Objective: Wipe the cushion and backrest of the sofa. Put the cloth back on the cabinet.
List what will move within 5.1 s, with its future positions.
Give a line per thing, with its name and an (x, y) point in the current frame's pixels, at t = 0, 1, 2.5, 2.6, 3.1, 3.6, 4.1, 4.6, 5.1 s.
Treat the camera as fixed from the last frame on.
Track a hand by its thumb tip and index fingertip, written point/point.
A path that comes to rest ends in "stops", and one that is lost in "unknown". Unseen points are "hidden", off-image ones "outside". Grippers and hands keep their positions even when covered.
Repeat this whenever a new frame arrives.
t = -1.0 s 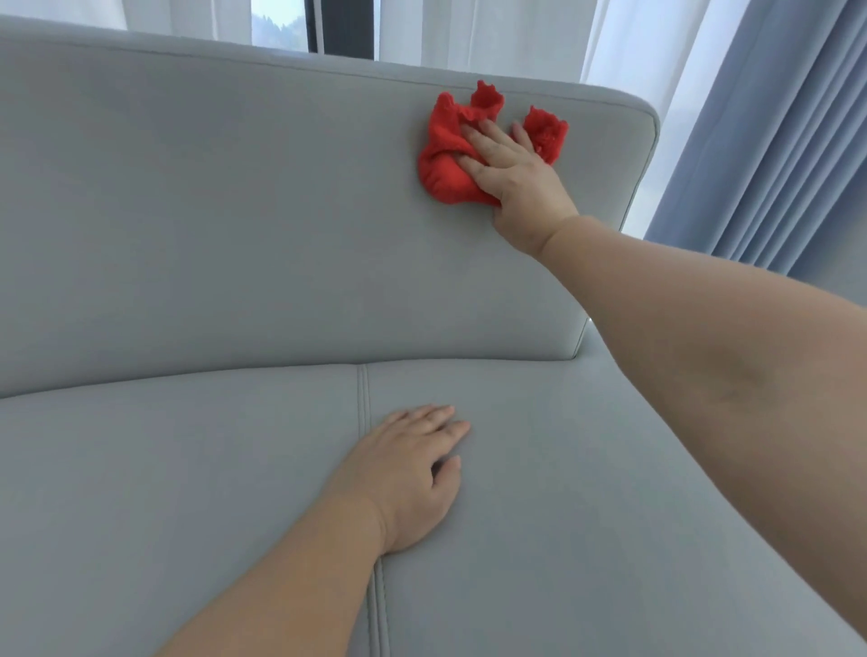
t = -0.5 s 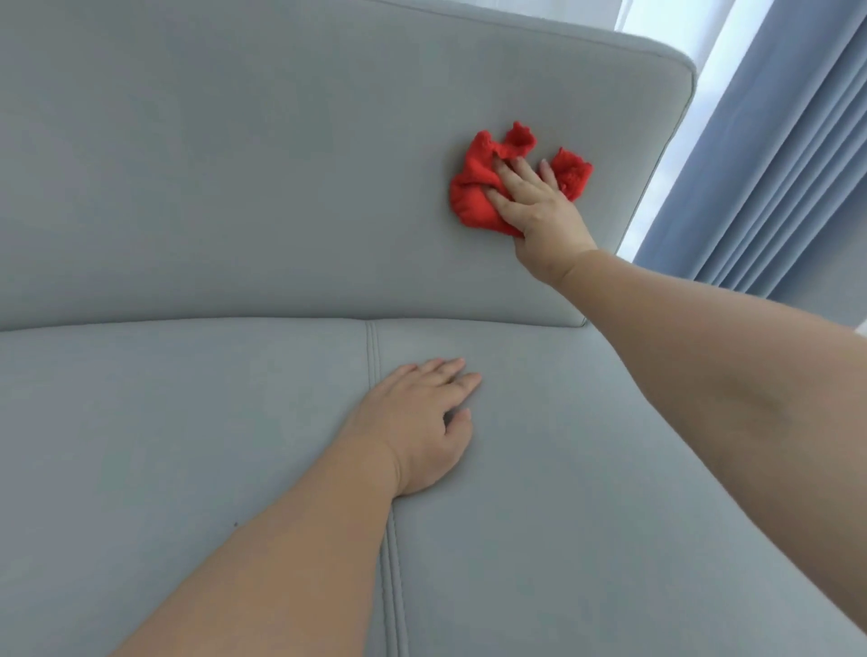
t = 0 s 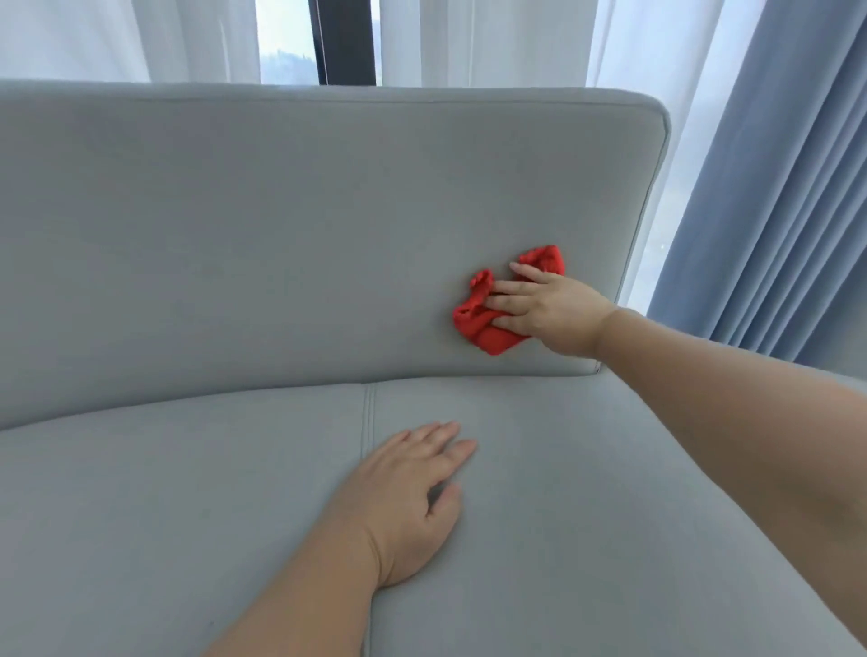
red cloth: (503, 303) (591, 139) (620, 159) (619, 191) (607, 370) hidden hidden hidden hidden
left hand: (456, 478)/(481, 426) (581, 472)/(598, 426) (582, 474)/(604, 425) (584, 474)/(605, 425) (564, 458)/(540, 410) unknown
right hand: (536, 329)/(505, 328) (612, 186)/(563, 153) (608, 199)/(629, 145) (609, 239)/(624, 185) (601, 372)/(606, 369) unknown

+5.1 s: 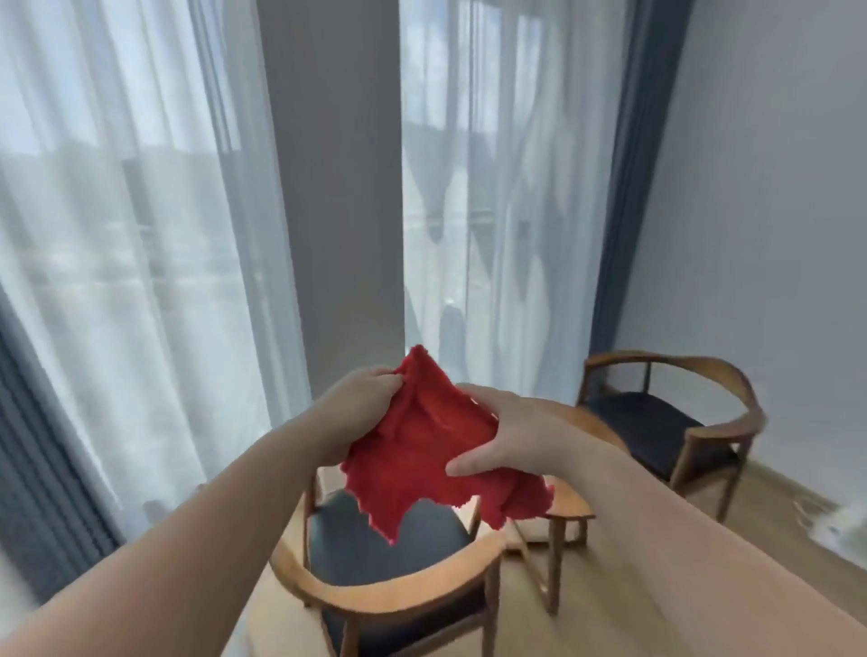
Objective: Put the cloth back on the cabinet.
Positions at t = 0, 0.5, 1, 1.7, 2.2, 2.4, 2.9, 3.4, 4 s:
red cloth: (431, 447) outside outside outside outside outside outside outside outside
left hand: (406, 383)/(423, 400) outside outside outside outside outside outside outside outside
right hand: (443, 467)/(432, 403) outside outside outside outside outside outside outside outside

